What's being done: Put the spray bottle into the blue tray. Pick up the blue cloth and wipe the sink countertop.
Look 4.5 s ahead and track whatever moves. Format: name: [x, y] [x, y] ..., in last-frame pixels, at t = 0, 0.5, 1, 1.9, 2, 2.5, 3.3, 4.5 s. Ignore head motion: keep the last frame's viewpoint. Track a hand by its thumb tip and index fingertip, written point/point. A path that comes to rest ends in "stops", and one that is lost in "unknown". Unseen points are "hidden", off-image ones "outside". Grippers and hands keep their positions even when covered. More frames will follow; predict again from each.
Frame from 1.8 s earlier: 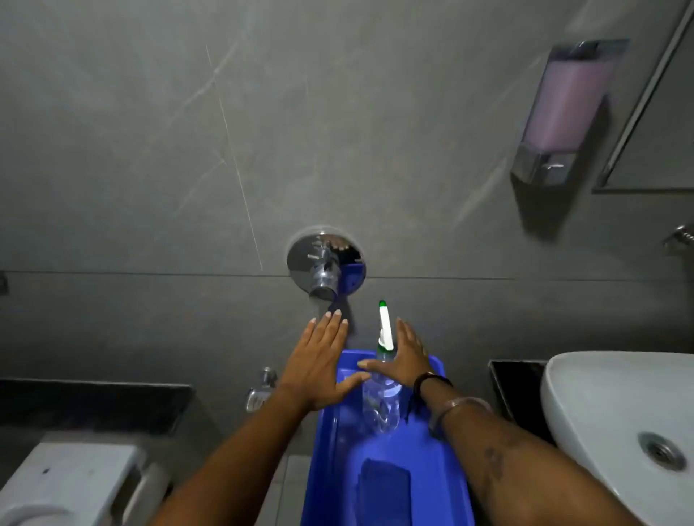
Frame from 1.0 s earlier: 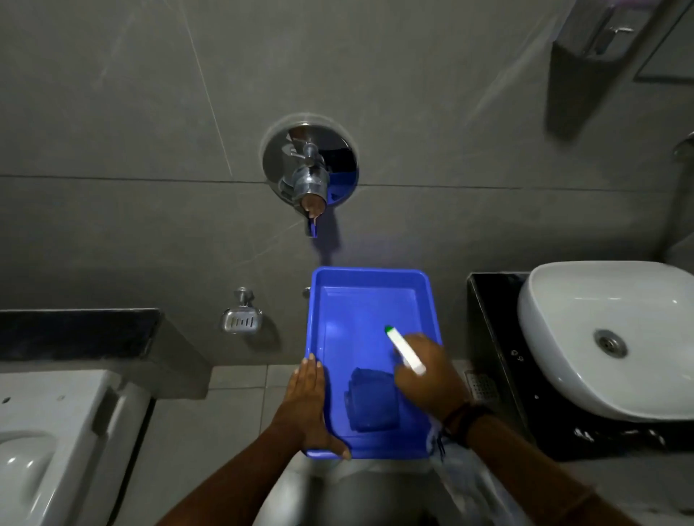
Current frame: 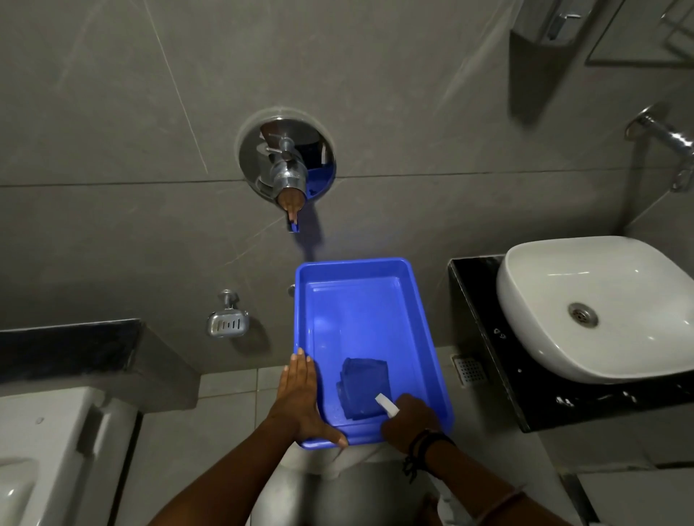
clear spray bottle with white and green nozzle: [414, 439] [424, 443] [421, 334] [352, 287] stops
folded blue cloth: [363, 388] [363, 388] [363, 388] [363, 388] [367, 386] [366, 387] [495, 400] [557, 407]
left hand: [352, 439]/[309, 353] [354, 441]/[309, 353] [358, 441]/[311, 355] [366, 399]/[329, 355] [365, 381]/[343, 368] [374, 383]/[368, 382] [519, 400]/[509, 388] [632, 478]/[585, 398]
right hand: [383, 415]/[395, 414] [392, 417]/[403, 418] [412, 260]/[407, 254] [355, 299]/[374, 278] [371, 337]/[387, 325] [381, 389]/[390, 385] [545, 397]/[543, 390] [610, 340]/[610, 336]

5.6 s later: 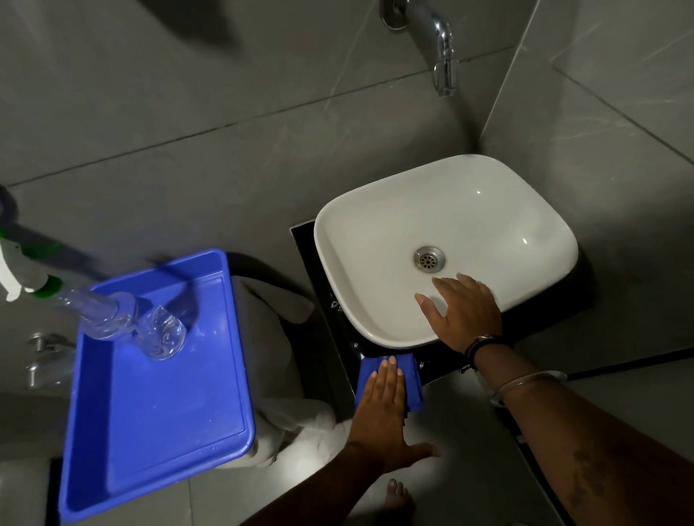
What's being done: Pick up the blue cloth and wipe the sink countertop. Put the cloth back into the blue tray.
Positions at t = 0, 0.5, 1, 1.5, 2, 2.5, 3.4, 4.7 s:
folded blue cloth: [389, 382] [345, 343] [305, 259] [303, 256] [379, 384] [389, 382] [563, 305] [211, 407]
left hand: [442, 448]/[402, 366] [393, 396]/[348, 321] [332, 306]/[316, 242] [332, 309]/[316, 244] [436, 462]/[399, 395] [390, 288]/[341, 249] [405, 278]/[351, 248] [175, 422]/[172, 423]
right hand: [421, 298]/[436, 288] [422, 297]/[435, 285] [425, 302]/[437, 286] [428, 305]/[436, 286] [424, 297]/[439, 280] [349, 434]/[366, 384] [527, 315]/[553, 288] [215, 407]/[210, 392]

